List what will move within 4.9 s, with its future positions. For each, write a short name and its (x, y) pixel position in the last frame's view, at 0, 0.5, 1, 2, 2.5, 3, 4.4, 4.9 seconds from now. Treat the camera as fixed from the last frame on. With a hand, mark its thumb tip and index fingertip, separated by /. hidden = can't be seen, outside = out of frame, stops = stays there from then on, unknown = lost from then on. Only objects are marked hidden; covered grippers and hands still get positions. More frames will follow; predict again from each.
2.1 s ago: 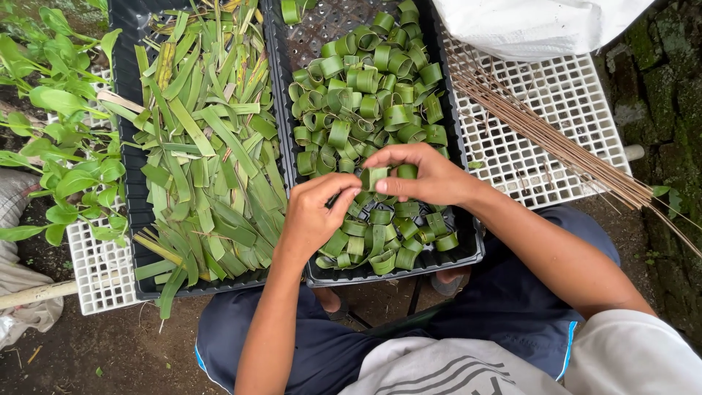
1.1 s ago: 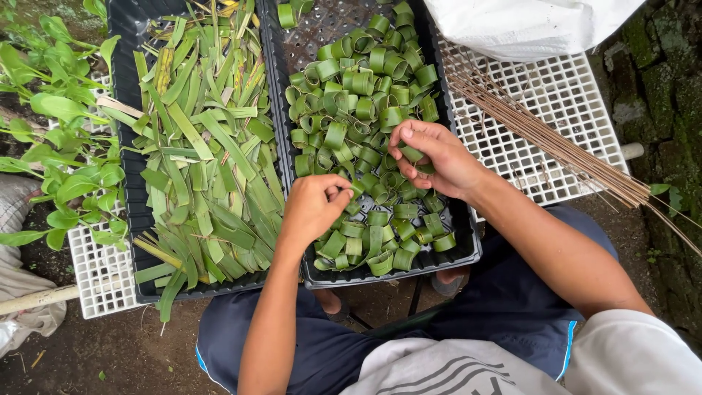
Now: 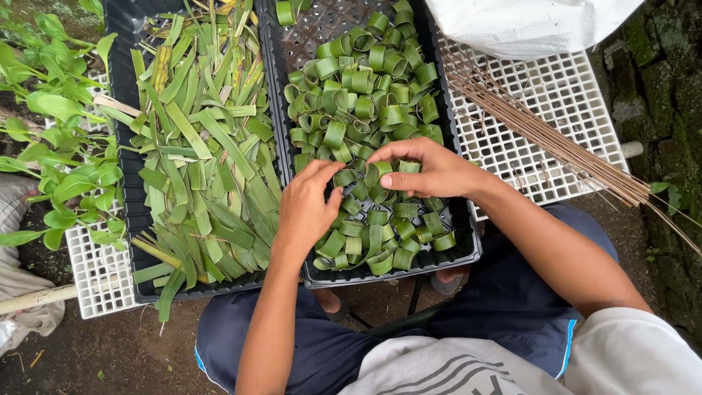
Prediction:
bunch of green leaf rings: (393, 172) (400, 181) (397, 166) (399, 169) (402, 171) (392, 168) (385, 177) outside
left hand: (336, 190)/(343, 167) (335, 183)/(346, 179) (251, 165)/(259, 147) (331, 185)/(334, 185) (328, 181)/(334, 180) (313, 189)/(313, 186) (363, 186)/(379, 211) (357, 178)/(380, 199)
right hand: (385, 180)/(370, 168) (392, 199)/(366, 178) (393, 174)/(370, 156) (387, 175)/(366, 159) (383, 175)/(374, 173) (375, 172)/(369, 172) (365, 186)/(370, 171) outside

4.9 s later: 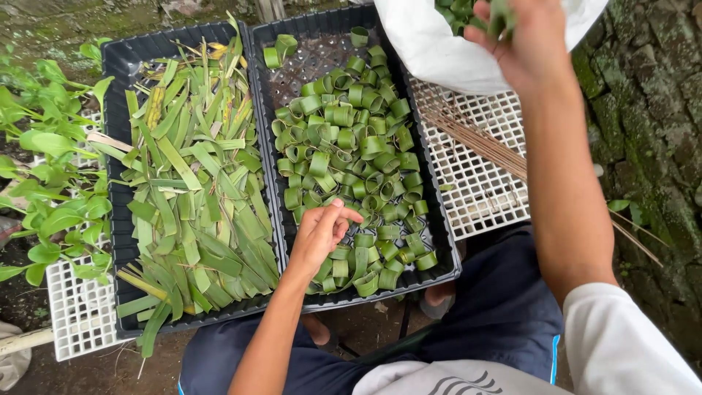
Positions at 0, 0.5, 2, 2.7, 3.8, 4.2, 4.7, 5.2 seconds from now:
bunch of green leaf rings: hidden hidden hidden (343, 199) (353, 199) (367, 187) (360, 200) (374, 172)
green leaf ring: hidden hidden hidden (297, 197) (316, 216) (312, 215) (309, 216) (305, 217)
left hand: (340, 202)/(363, 220) (333, 203)/(348, 202) (284, 214)/(289, 187) (290, 209)/(293, 182) (312, 206)/(330, 205) (337, 206)/(337, 207) (327, 214)/(339, 215) (323, 200)/(327, 200)

